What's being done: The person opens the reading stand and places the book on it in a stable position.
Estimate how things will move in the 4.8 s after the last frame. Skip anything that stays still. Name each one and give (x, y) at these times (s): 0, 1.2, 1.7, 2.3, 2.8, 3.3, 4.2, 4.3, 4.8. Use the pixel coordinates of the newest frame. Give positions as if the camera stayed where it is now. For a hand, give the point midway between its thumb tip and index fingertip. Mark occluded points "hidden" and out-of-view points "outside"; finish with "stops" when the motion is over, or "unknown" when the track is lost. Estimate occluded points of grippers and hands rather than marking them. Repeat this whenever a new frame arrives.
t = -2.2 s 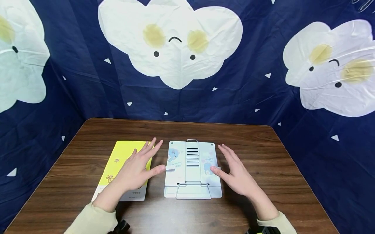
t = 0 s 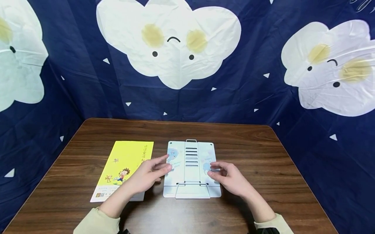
left hand: (165, 162) (173, 176) (174, 182) (173, 186) stops
right hand: (204, 170) (201, 178) (200, 182) (202, 187) (202, 188) (202, 188) stops

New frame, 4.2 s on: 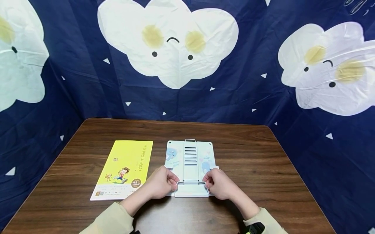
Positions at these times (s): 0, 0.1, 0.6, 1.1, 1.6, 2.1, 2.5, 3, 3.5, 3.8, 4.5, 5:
left hand: (173, 188) (173, 188) (171, 187) (170, 187) (171, 187) (170, 190) (170, 191) (172, 189) (173, 188) (172, 182) (164, 160) (155, 152)
right hand: (202, 186) (202, 187) (204, 187) (203, 186) (203, 187) (204, 188) (203, 189) (203, 188) (202, 185) (203, 179) (209, 162) (210, 153)

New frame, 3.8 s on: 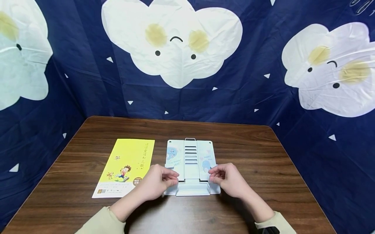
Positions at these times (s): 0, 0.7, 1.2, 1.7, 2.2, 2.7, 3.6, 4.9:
left hand: (173, 181) (166, 159) (157, 151) (159, 150) (161, 152) (163, 152) (162, 147) (164, 142)
right hand: (205, 178) (210, 162) (211, 153) (211, 153) (210, 154) (209, 154) (211, 151) (215, 152)

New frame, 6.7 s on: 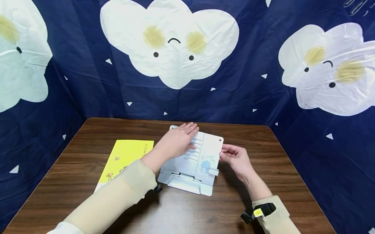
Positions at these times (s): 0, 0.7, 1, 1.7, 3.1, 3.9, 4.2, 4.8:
right hand: (214, 151) (216, 149) (215, 149) (215, 151) (203, 160) (197, 163) (194, 164) (189, 163)

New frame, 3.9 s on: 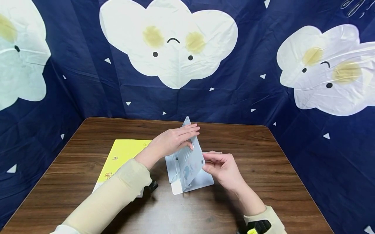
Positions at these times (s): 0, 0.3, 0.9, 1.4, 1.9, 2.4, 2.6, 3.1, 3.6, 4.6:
pale blue folding reading stand: (188, 161) (187, 161) (186, 162) (184, 162) (183, 161) stops
left hand: (191, 142) (191, 142) (189, 142) (188, 141) (187, 139) (186, 137) (186, 136) (186, 134) (186, 134) (186, 138)
right hand: (196, 163) (193, 163) (188, 163) (183, 162) (179, 160) (177, 158) (176, 158) (176, 155) stops

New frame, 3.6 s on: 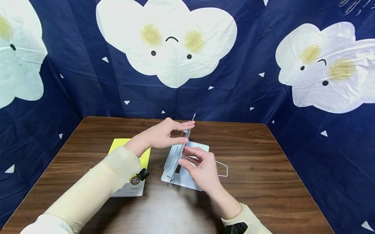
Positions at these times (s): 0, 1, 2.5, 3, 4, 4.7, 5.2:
left hand: (186, 134) (187, 138) (182, 153) (181, 152) (180, 151) stops
right hand: (175, 155) (175, 157) (185, 159) (202, 161) (218, 170) (219, 171) (219, 167)

